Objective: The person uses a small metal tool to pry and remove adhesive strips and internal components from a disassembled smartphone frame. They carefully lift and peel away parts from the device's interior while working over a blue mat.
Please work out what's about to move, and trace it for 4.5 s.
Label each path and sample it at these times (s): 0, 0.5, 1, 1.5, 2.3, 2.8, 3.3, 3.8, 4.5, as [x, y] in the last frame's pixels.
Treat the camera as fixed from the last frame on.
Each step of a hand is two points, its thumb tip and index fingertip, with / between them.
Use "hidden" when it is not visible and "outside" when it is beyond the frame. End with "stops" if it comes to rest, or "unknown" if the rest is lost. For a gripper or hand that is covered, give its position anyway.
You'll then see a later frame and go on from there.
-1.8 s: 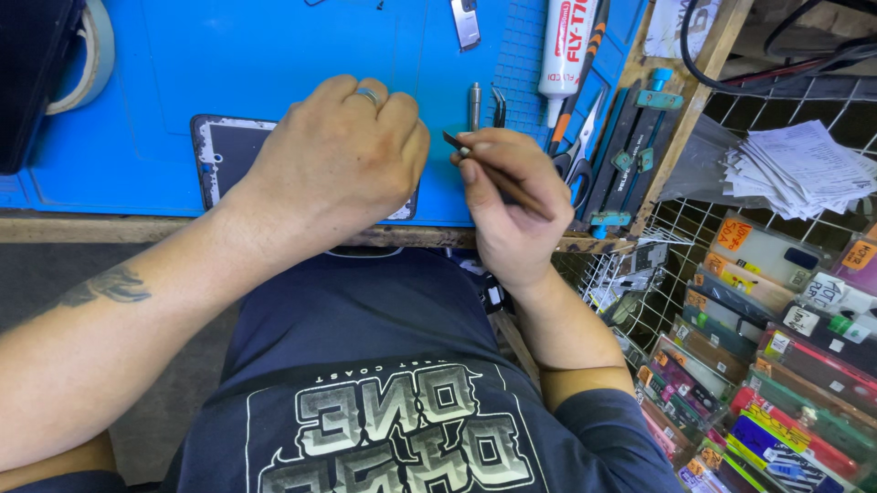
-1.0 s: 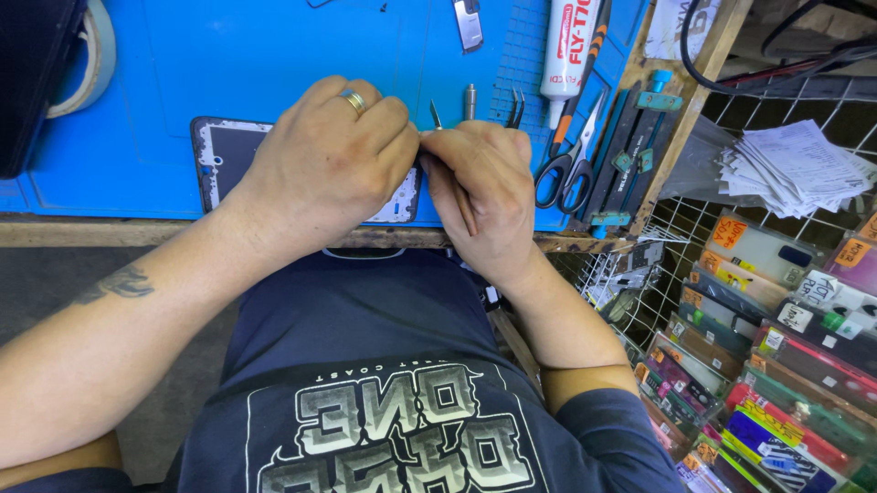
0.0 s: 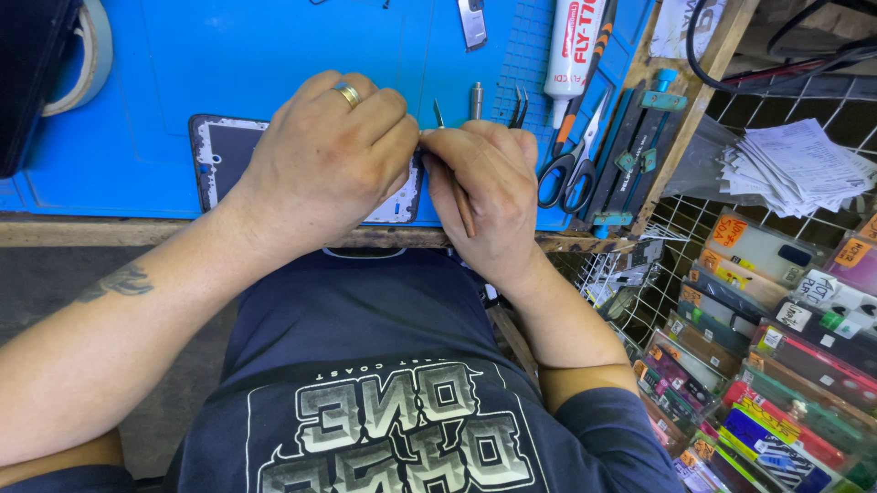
left hand: [402, 153]/[386, 150] [396, 156]/[384, 150] [365, 140]/[356, 136] [367, 165]/[355, 137] [382, 159]/[379, 143] [408, 154]/[391, 153] [404, 147]/[377, 153] [393, 152]/[381, 146] [340, 134]/[339, 137]

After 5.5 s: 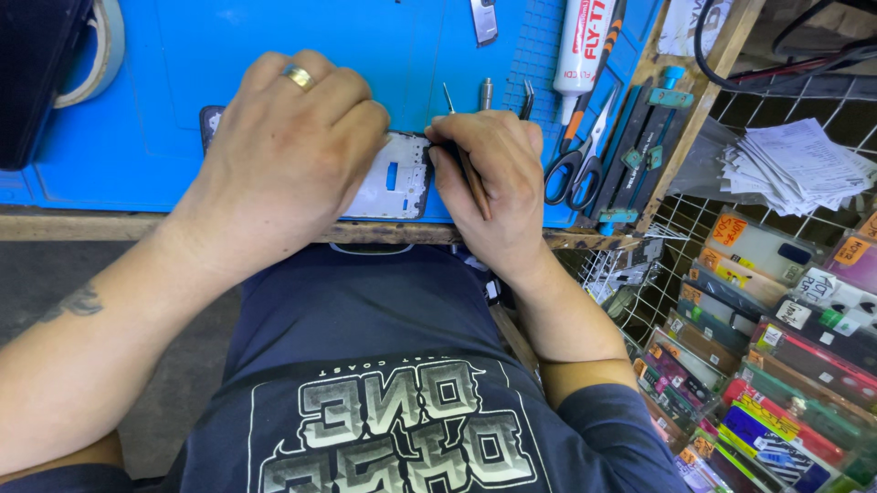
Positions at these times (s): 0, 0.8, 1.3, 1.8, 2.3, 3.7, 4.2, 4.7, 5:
smartphone frame: [315, 164] [315, 164] [315, 164] [320, 165] [316, 171] [320, 176] [322, 178] [342, 145] [355, 153]
wooden-handled craft knife: [465, 156] [464, 153] [464, 155] [472, 159] [472, 159] [471, 160] [474, 170] [488, 148] [500, 140]
left hand: [376, 151]/[360, 142] [408, 141]/[381, 147] [404, 139]/[393, 141] [409, 151]/[400, 137] [411, 157]/[395, 145] [408, 162]/[412, 140] [412, 171]/[401, 156] [391, 95]/[399, 64] [387, 95]/[402, 74]
right hand: [438, 152]/[438, 127] [436, 154]/[438, 121] [433, 156]/[438, 128] [437, 158]/[446, 133] [441, 152]/[448, 127] [437, 158]/[448, 125] [438, 165]/[448, 137] [445, 164]/[470, 112] [451, 153]/[479, 110]

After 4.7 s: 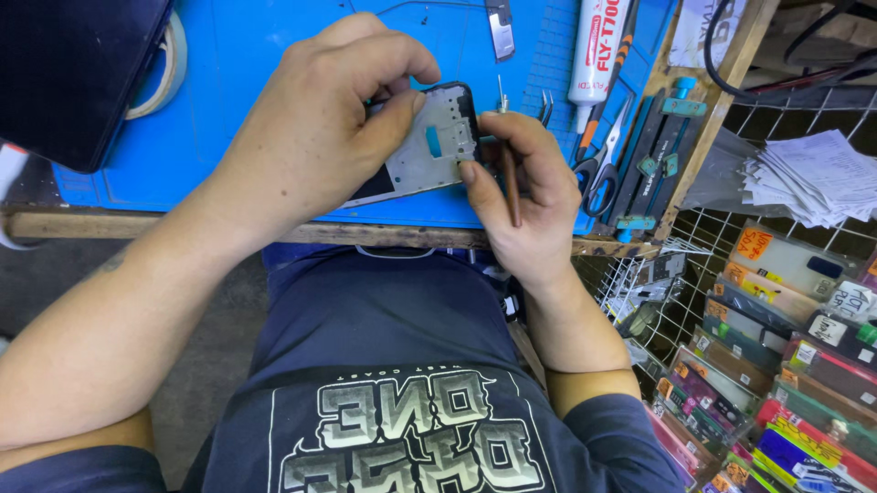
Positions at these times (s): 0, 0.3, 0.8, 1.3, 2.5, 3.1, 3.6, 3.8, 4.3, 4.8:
smartphone frame: [373, 151] [384, 157] [392, 165] [410, 172] [381, 175] stops
wooden-handled craft knife: [507, 153] [519, 146] [527, 136] [536, 120] [464, 179] [456, 159] [444, 151] [444, 152] [443, 157] [442, 150]
left hand: [419, 103]/[426, 75] [415, 104]/[429, 85] [404, 106]/[421, 87] [419, 122]/[429, 86] [379, 144]/[345, 67] [384, 147]/[344, 83] stops
right hand: [466, 170]/[490, 120] [472, 158]/[498, 117] [479, 145]/[506, 102] [496, 125]/[519, 84] [448, 163]/[456, 147] [435, 140]/[450, 127] [426, 127]/[440, 121] stops

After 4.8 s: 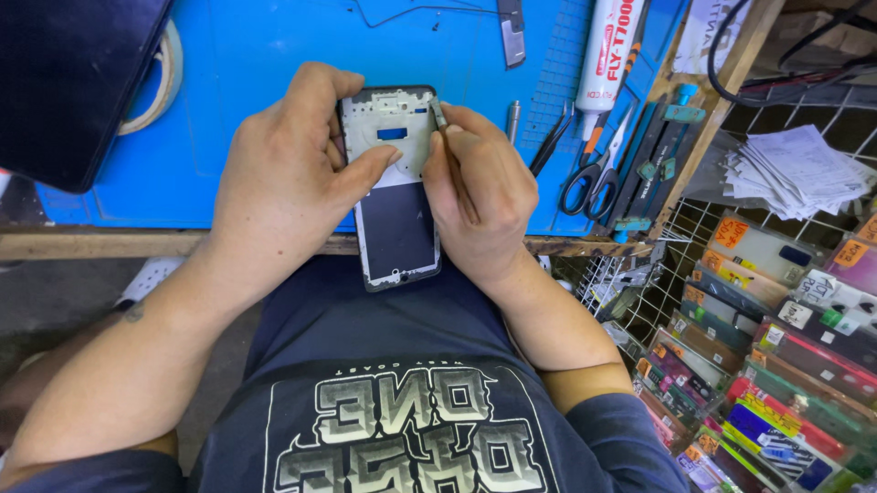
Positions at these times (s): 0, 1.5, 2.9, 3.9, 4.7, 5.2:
wooden-handled craft knife: [454, 162] [497, 121] [496, 143] [491, 148] [485, 144] [482, 155]
right hand: [436, 138]/[449, 135] [462, 103]/[473, 104] [463, 125]/[477, 129] [460, 130]/[473, 128] [456, 125]/[467, 125] [455, 139]/[468, 137]

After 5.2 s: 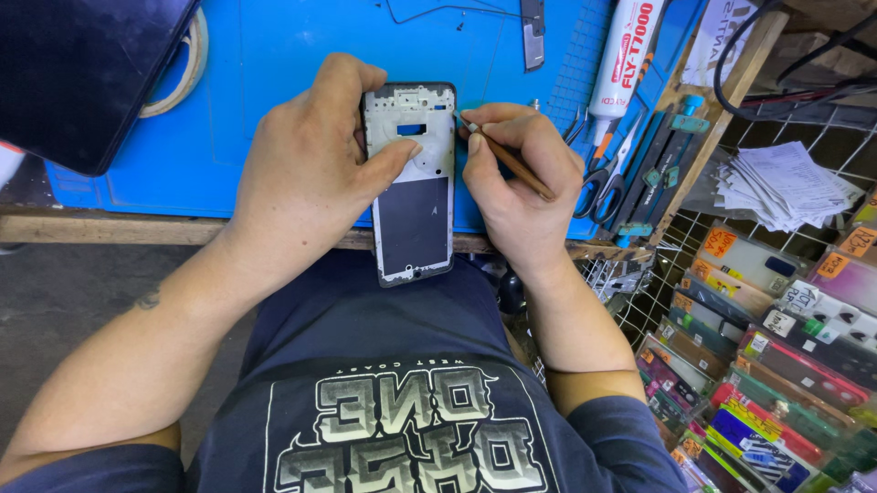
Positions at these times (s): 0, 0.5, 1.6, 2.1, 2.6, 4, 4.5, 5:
wooden-handled craft knife: [502, 155] [501, 155] [504, 161] [524, 166] [505, 179] [492, 182] [484, 176] [482, 170]
right hand: [474, 138]/[488, 136] [478, 137]/[488, 131] [477, 141]/[489, 137] [496, 156]/[511, 140] [478, 160]/[483, 137] [473, 162]/[486, 150] [467, 156]/[478, 144] [465, 152]/[475, 139]

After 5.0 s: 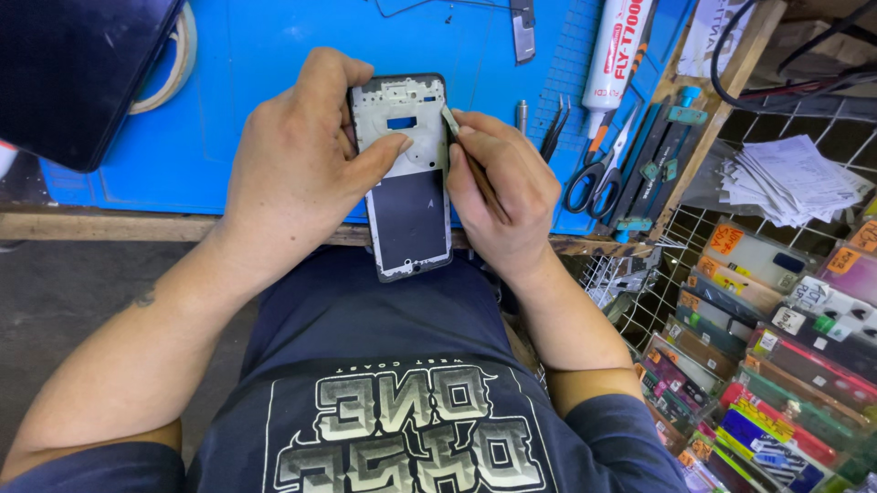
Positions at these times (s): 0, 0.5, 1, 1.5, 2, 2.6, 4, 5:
smartphone frame: [406, 177] [405, 174] [385, 128] [404, 139] [404, 138] [410, 148] [476, 197] [524, 216]
wooden-handled craft knife: [473, 164] [505, 154] [559, 176] [579, 207] [578, 213] [569, 208] hidden [576, 149]
left hand: [402, 144]/[358, 84] [402, 137]/[357, 76] [376, 87]/[316, 26] [386, 95]/[348, 26] [318, 50]/[345, 15] [337, 62]/[361, 32] [427, 110]/[426, 84] [509, 169]/[506, 133]
right hand: [456, 146]/[464, 132] [481, 140]/[496, 107] [531, 152]/[543, 132] [555, 189]/[561, 170] [549, 196]/[555, 174] [537, 195]/[541, 168] [474, 199]/[475, 159] [523, 161]/[520, 152]

